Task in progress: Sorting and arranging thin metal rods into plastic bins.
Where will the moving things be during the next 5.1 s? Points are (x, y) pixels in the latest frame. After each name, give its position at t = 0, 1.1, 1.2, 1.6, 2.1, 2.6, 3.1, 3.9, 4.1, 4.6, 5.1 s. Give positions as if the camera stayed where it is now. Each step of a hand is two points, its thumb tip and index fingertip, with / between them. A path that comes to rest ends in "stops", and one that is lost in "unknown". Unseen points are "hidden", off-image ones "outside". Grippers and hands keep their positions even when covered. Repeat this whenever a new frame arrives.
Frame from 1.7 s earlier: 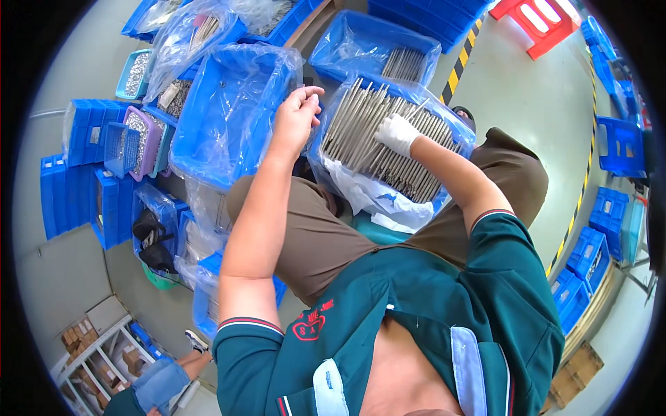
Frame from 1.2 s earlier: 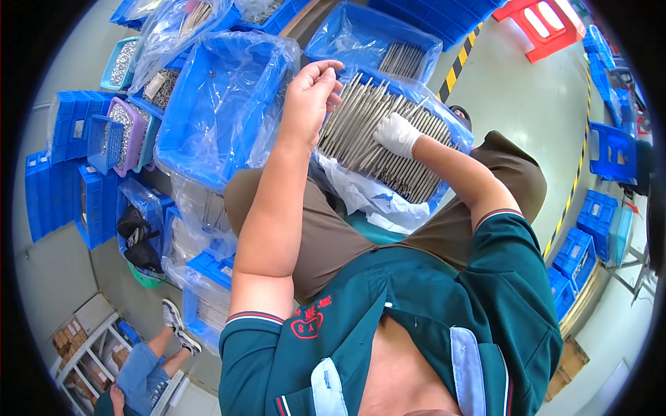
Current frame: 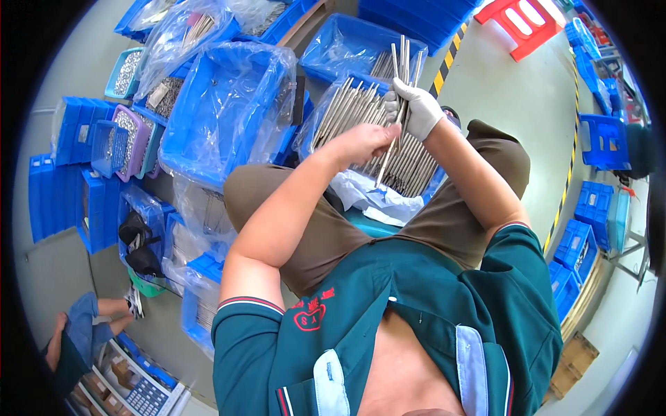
bundle of thin metal rods: (402, 96) (406, 101) (406, 103) (404, 103) (404, 105) (406, 106) (390, 120) (374, 129) (371, 129) (372, 109) (399, 107)
left hand: (399, 128)/(389, 150) (381, 122)/(374, 135) (385, 122)/(377, 134) (397, 125)/(392, 138) (392, 123)/(389, 136) (387, 116)/(385, 128) (363, 91)/(359, 95) (363, 78)/(362, 86) (356, 80)/(354, 90) (313, 68)/(317, 78) (372, 92)/(377, 101)
right hand: (395, 80)/(393, 89) (398, 100)/(404, 113) (396, 102)/(401, 113) (396, 101)/(395, 108) (399, 99)/(394, 106) (399, 99)/(396, 105) (388, 114)/(382, 121) (376, 127)/(365, 134) (379, 123)/(370, 129) (397, 120)/(383, 119) (378, 105)/(382, 97)

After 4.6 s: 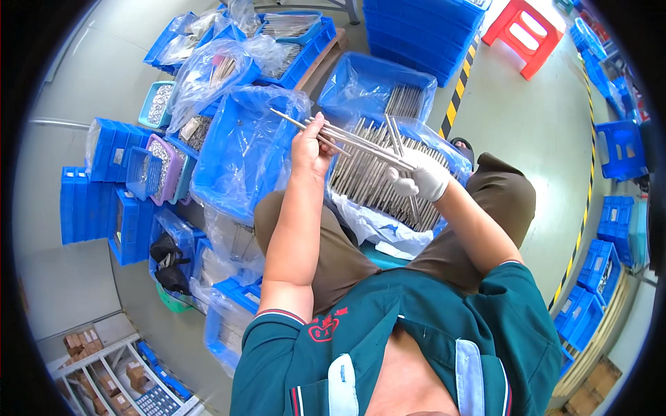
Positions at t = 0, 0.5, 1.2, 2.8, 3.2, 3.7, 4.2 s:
bundle of thin metal rods: (373, 151) (398, 148) (401, 148) (384, 133) (390, 144) (395, 144) (401, 139)
left hand: (321, 115)/(324, 124) (375, 133)/(379, 142) (395, 157)/(387, 179) (314, 118)/(326, 119) (308, 121)/(332, 117) (321, 121)/(336, 113) (345, 131)/(351, 131)
right hand: (394, 161)/(382, 161) (374, 148)/(379, 141) (397, 127)/(388, 135) (387, 153)/(394, 162) (395, 161)/(401, 167) (397, 159)/(402, 164) (403, 153)/(415, 150)

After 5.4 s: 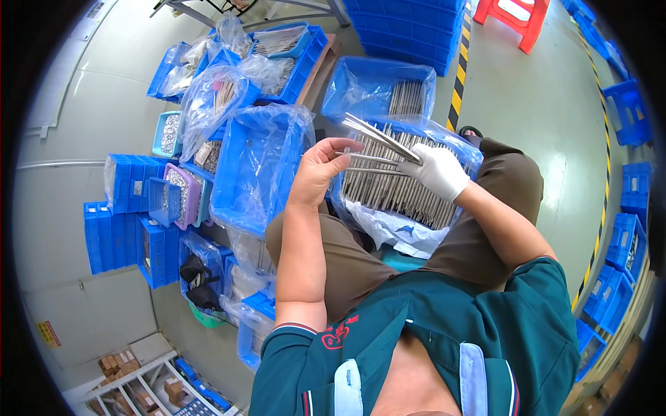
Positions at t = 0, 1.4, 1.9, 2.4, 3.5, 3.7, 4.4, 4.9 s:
bundle of thin metal rods: (395, 152) (392, 170) (391, 171) (390, 172) (388, 185) (390, 187) (387, 193) (385, 185)
small round metal ring gauge: (347, 152) (337, 156) (332, 146) (334, 151) (338, 157) (310, 138) (335, 151) hidden
left hand: (351, 154)/(354, 143) (337, 157)/(346, 147) (328, 144)/(338, 138) (337, 153)/(343, 143) (341, 157)/(348, 152) (314, 143)/(322, 138) (338, 150)/(345, 146) (274, 131)/(286, 130)
right hand: (405, 167)/(412, 161) (399, 178)/(405, 192) (399, 180)/(404, 190) (397, 183)/(400, 188) (392, 193)/(404, 199) (394, 196)/(405, 202) (392, 203)/(404, 212) (392, 187)/(407, 204)

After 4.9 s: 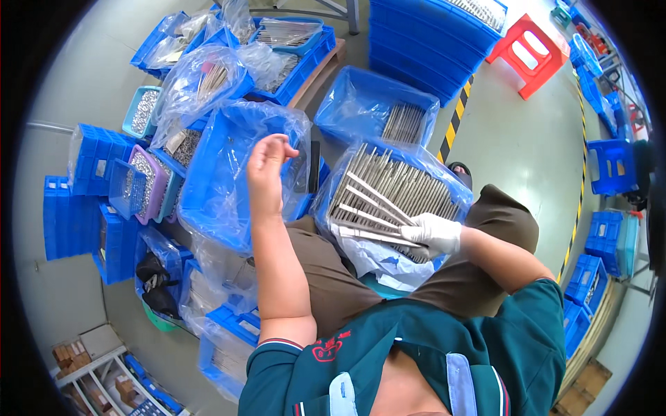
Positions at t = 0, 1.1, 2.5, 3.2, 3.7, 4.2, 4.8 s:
bundle of thin metal rods: (389, 220) (405, 137) hidden hidden hidden hidden hidden
small round metal ring gauge: hidden (301, 153) hidden hidden hidden hidden (329, 175)
bundle of thin metal rods: hidden hidden hidden (398, 177) (402, 213) (419, 147) (393, 166)
left hand: (281, 140)/(292, 139) (293, 144)/(305, 151) (296, 147)/(311, 152) (286, 147)/(302, 150) (304, 148)/(316, 153) (357, 164)/(381, 161) (323, 161)/(329, 154)
right hand: (398, 225)/(408, 242) (403, 146)/(407, 147) (378, 190)/(398, 185) (393, 186)/(398, 189) (394, 202)/(398, 210) (397, 155)/(399, 160) (390, 196)/(388, 192)

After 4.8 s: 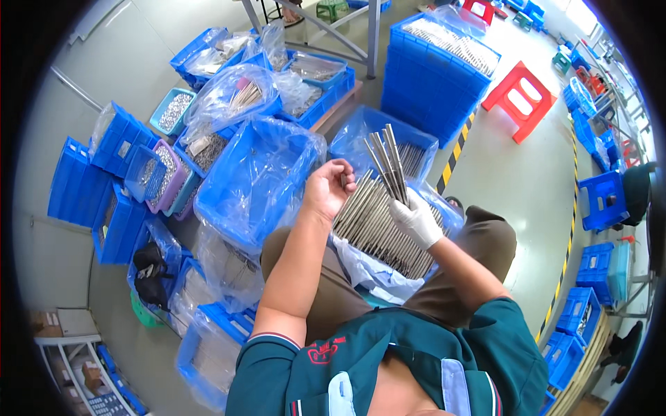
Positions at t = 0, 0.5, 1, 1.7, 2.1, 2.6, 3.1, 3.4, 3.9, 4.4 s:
bundle of thin metal rods: (394, 179) (389, 201) (383, 207) (379, 215) (372, 213) (355, 194) (415, 189) (442, 188) (413, 167) (399, 178)
left hand: (340, 167)/(345, 162) (365, 180)/(378, 167) (367, 182)/(376, 170) (372, 178)/(371, 186) (356, 158)/(362, 187) (284, 140)/(304, 162) (425, 245)/(434, 224) (389, 200)/(385, 195) (356, 164)/(378, 174) (343, 163)/(346, 163)
right hand: (390, 202)/(389, 201) (397, 216)/(392, 230) (396, 224)/(388, 236) (382, 250)/(387, 248) (383, 236)/(380, 250) (388, 242)/(388, 260) (406, 201)/(400, 204) (434, 181)/(432, 186) (376, 184)/(376, 187) (403, 200)/(406, 209)

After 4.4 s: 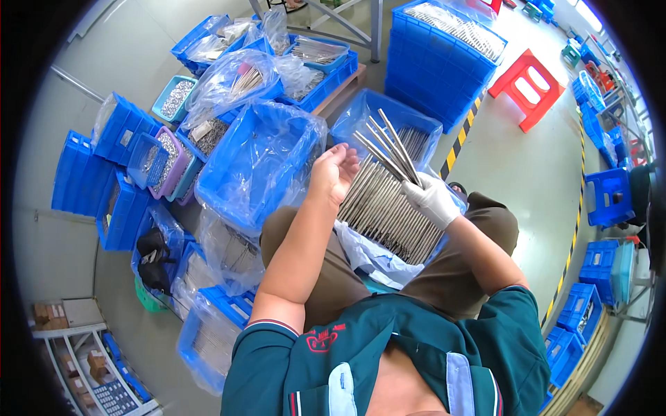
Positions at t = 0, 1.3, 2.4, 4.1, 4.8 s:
small round metal ring gauge: hidden (351, 159) (317, 145) (356, 167) (343, 158)
bundle of thin metal rods: (399, 161) (411, 174) (408, 180) (398, 187) (384, 204)
left hand: (341, 145)/(345, 146) (353, 158)/(355, 152) (312, 141)/(318, 147) (360, 172)/(362, 162) (343, 152)/(349, 160)
right hand: (402, 183)/(406, 193) (414, 191)/(418, 190) (414, 196)/(416, 193) (405, 198)/(412, 201) (397, 214)/(399, 211)

